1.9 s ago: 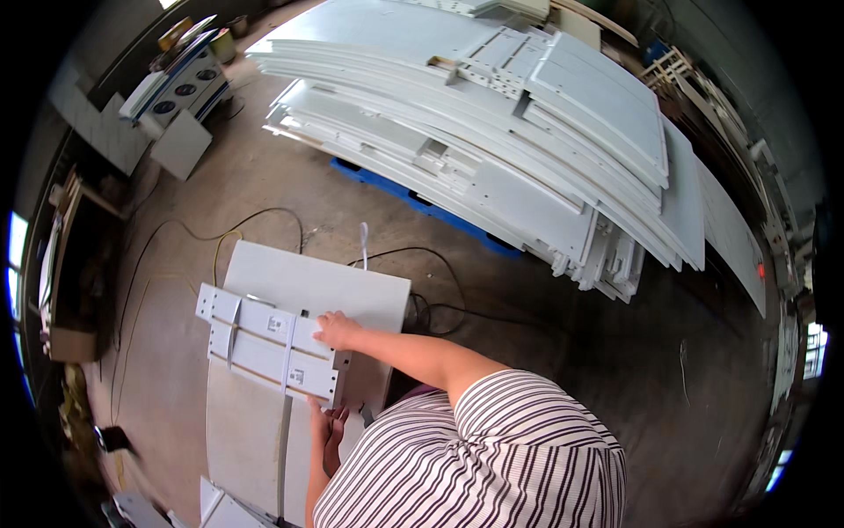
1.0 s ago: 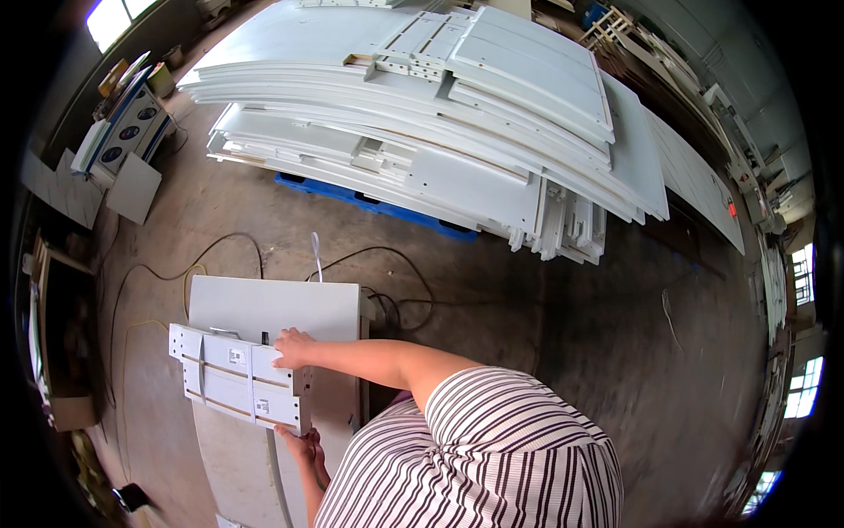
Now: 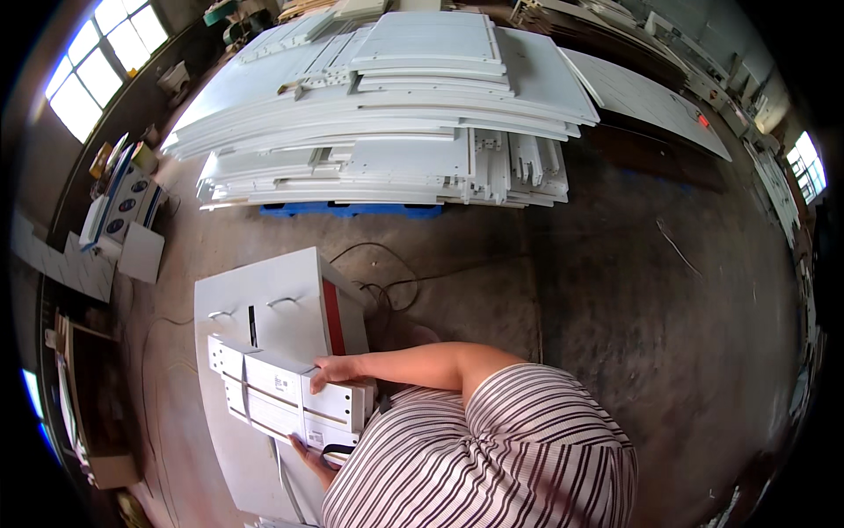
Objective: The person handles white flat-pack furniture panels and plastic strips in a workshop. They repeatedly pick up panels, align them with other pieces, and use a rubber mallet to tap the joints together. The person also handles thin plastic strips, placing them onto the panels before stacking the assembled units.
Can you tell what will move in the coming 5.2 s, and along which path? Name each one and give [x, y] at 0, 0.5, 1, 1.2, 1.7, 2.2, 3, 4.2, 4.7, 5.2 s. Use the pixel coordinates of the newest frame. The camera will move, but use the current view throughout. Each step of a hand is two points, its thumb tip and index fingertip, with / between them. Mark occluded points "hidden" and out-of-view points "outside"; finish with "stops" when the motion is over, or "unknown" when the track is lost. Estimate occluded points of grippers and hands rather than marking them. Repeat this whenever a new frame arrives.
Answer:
strapped bundle of short white panels: [283, 393] [366, 275] [522, 230] [539, 226] [525, 182] [509, 179] [534, 180] hidden hidden hidden
left hand: [276, 440]/[293, 425] [332, 324]/[344, 320] [495, 217]/[494, 231] [512, 207]/[515, 226] [435, 282]/[439, 289] [480, 316]/[479, 324] [497, 307]/[497, 309] [520, 468]/[519, 463] [518, 518]/[522, 514] outside
right hand: [313, 391]/[311, 378] [411, 283]/[389, 285] [541, 239]/[523, 242] [562, 238]/[543, 237] [545, 192]/[541, 194] [526, 156]/[522, 159] [528, 194]/[530, 194] [397, 449]/[397, 446] [405, 495]/[404, 491] outside

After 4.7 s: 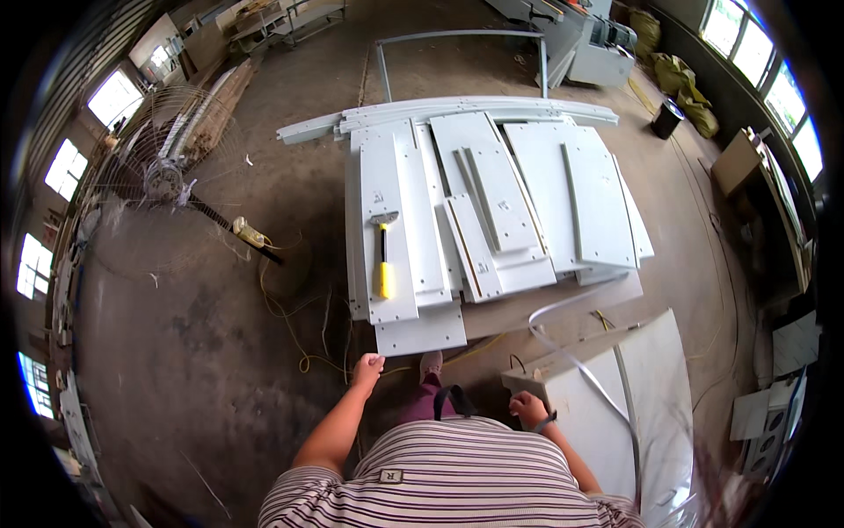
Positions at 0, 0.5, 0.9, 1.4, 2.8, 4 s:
scraper with yellow and black handle: [384, 255] [391, 253] [474, 253] [492, 237] [492, 237] [460, 364]
long white panel with label and holes: [384, 227] [384, 227] [384, 227] [388, 226] [407, 249] [406, 260]
left hand: [384, 358]/[379, 358] [405, 302]/[393, 302] [428, 323]/[412, 314] [390, 314]/[383, 324] [405, 337]/[410, 349] [406, 360]/[412, 365]
right hand: [513, 403]/[513, 404] [483, 355]/[486, 359] [461, 285]/[466, 285] [462, 286]/[470, 283] [457, 284]/[464, 285] [468, 399]/[468, 395]

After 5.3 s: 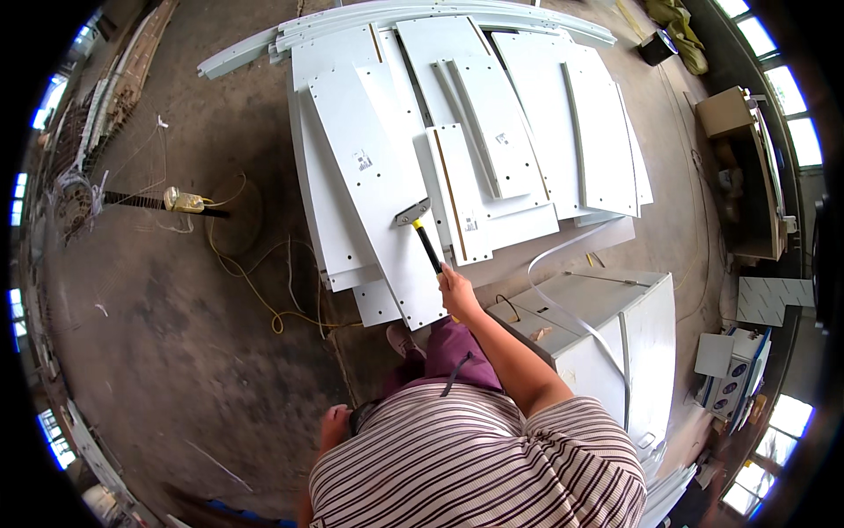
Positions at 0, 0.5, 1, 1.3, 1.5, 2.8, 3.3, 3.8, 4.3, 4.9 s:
scraper with yellow and black handle: [431, 255] [397, 179] [363, 107] [372, 59] [403, 174] [419, 305] [391, 242] [375, 213] [352, 161] [427, 181]
left hand: [345, 411]/[345, 407] [368, 410]/[367, 407] [390, 423]/[389, 423] [398, 421]/[398, 422] [401, 426]/[398, 425] [379, 439]/[383, 440] [384, 424]/[387, 423] [398, 398]/[403, 397] [405, 364]/[410, 362] [401, 314]/[399, 309]
right hand: [443, 277]/[442, 262] [403, 197]/[404, 189] [364, 114]/[365, 124] [372, 70]/[371, 78] [409, 209]/[426, 202] [440, 327]/[434, 300] [407, 265]/[403, 238] [390, 237]/[389, 210] [362, 176]/[362, 158] [420, 212]/[432, 208]

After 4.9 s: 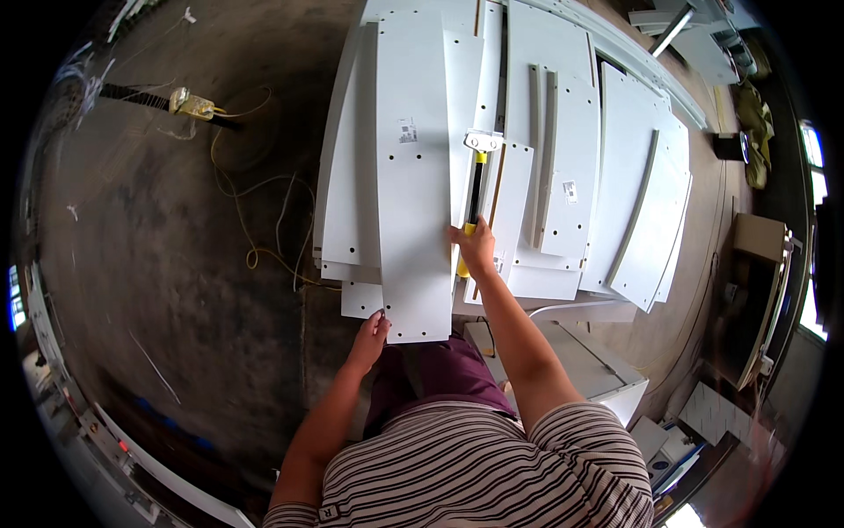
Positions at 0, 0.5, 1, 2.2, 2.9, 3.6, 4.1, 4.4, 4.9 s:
scraper with yellow and black handle: [475, 202] [470, 243] [464, 325] [448, 279] [448, 162] [462, 72] [435, 332] [433, 369] [415, 345]
long white panel with label and holes: [414, 165] [385, 171] [353, 246] [333, 249] [327, 265] [339, 278] [287, 326] [259, 358] [253, 371]
left hand: [386, 321]/[385, 312] [332, 306]/[339, 303] [301, 371]/[311, 363] [273, 371]/[281, 362] [272, 403]/[276, 404] [296, 409]/[306, 420] [270, 440]/[285, 443] [268, 454]/[284, 455] [264, 459]/[281, 458]
right hand: [451, 229]/[465, 228] [443, 266]/[457, 268] [459, 355]/[468, 348] [440, 305]/[457, 282] [443, 187]/[457, 166] [455, 87]/[464, 79] [454, 362]/[451, 332] [454, 394]/[442, 369] [431, 374]/[426, 347]

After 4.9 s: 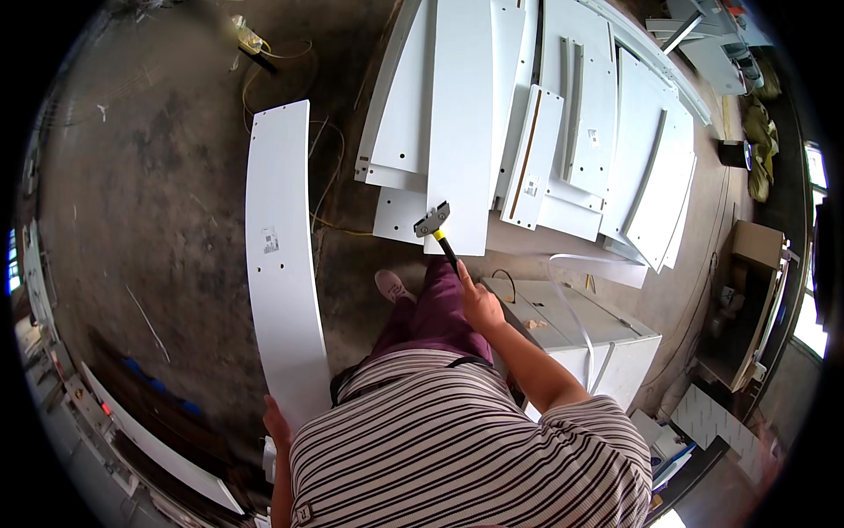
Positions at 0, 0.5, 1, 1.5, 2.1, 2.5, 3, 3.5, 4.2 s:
scraper with yellow and black handle: [452, 257] [450, 182] [450, 102] [451, 17] [600, 137] [600, 143] stops
long white panel with label and holes: [281, 264] [302, 251] [315, 240] [330, 218] [436, 109] [447, 111] [431, 116] [427, 149] [568, 401]
long plain white panel: [460, 116] [460, 116] [460, 116] [460, 116] [460, 116] [460, 116] [446, 123] [427, 157] [559, 389]
left hand: [265, 395]/[284, 398] [274, 386]/[291, 390] [290, 381]/[306, 384] [304, 361]/[317, 367] [379, 231]/[390, 243] [411, 232]/[396, 237] [366, 245]/[360, 245] [315, 289]/[299, 287] [508, 359]/[515, 340]
right hand: [464, 293]/[462, 263] [455, 219]/[460, 187] [450, 127]/[456, 101] [450, 31]/[455, 23] [586, 146]/[597, 149] [480, 199]/[486, 204] [423, 219]/[424, 232] [471, 171]/[440, 175] [559, 422]/[566, 393]

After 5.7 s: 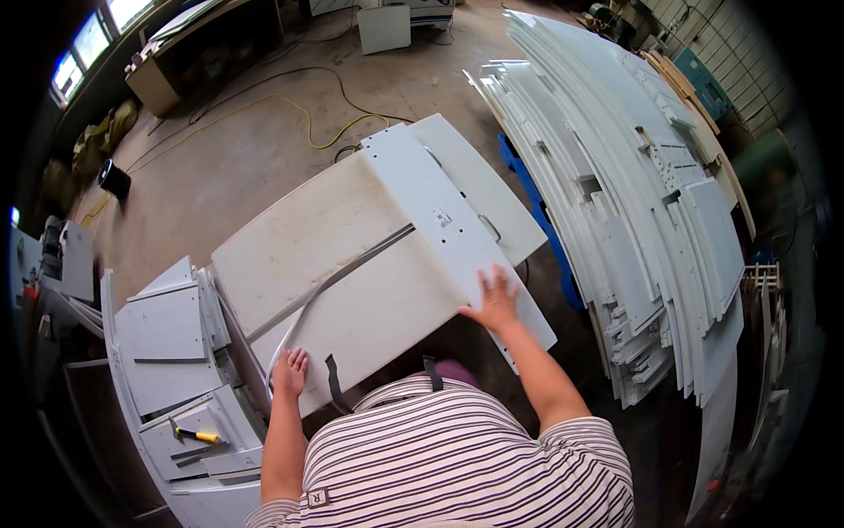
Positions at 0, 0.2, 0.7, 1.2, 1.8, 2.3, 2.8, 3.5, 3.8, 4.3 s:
white plastic strapping band: [297, 323] [308, 300] [295, 270] [175, 240] [291, 222] [324, 246] [345, 211] [417, 216] [438, 205] [438, 205]
left hand: [280, 348]/[289, 348] [260, 329]/[274, 323] [202, 307]/[206, 296] [252, 259]/[275, 251] [191, 293]/[182, 272] [129, 312]/[108, 289] [176, 291]/[152, 265] [369, 253]/[370, 234] [396, 278]/[396, 256] [408, 320]/[404, 310]
right hand: [468, 303]/[482, 268] [456, 287]/[452, 258] [454, 276]/[448, 254] [458, 236]/[469, 208] [450, 168]/[450, 170] [474, 180]/[472, 183] [486, 204]/[493, 192] [548, 312]/[541, 320] [553, 309]/[544, 320] [544, 307]/[536, 316]

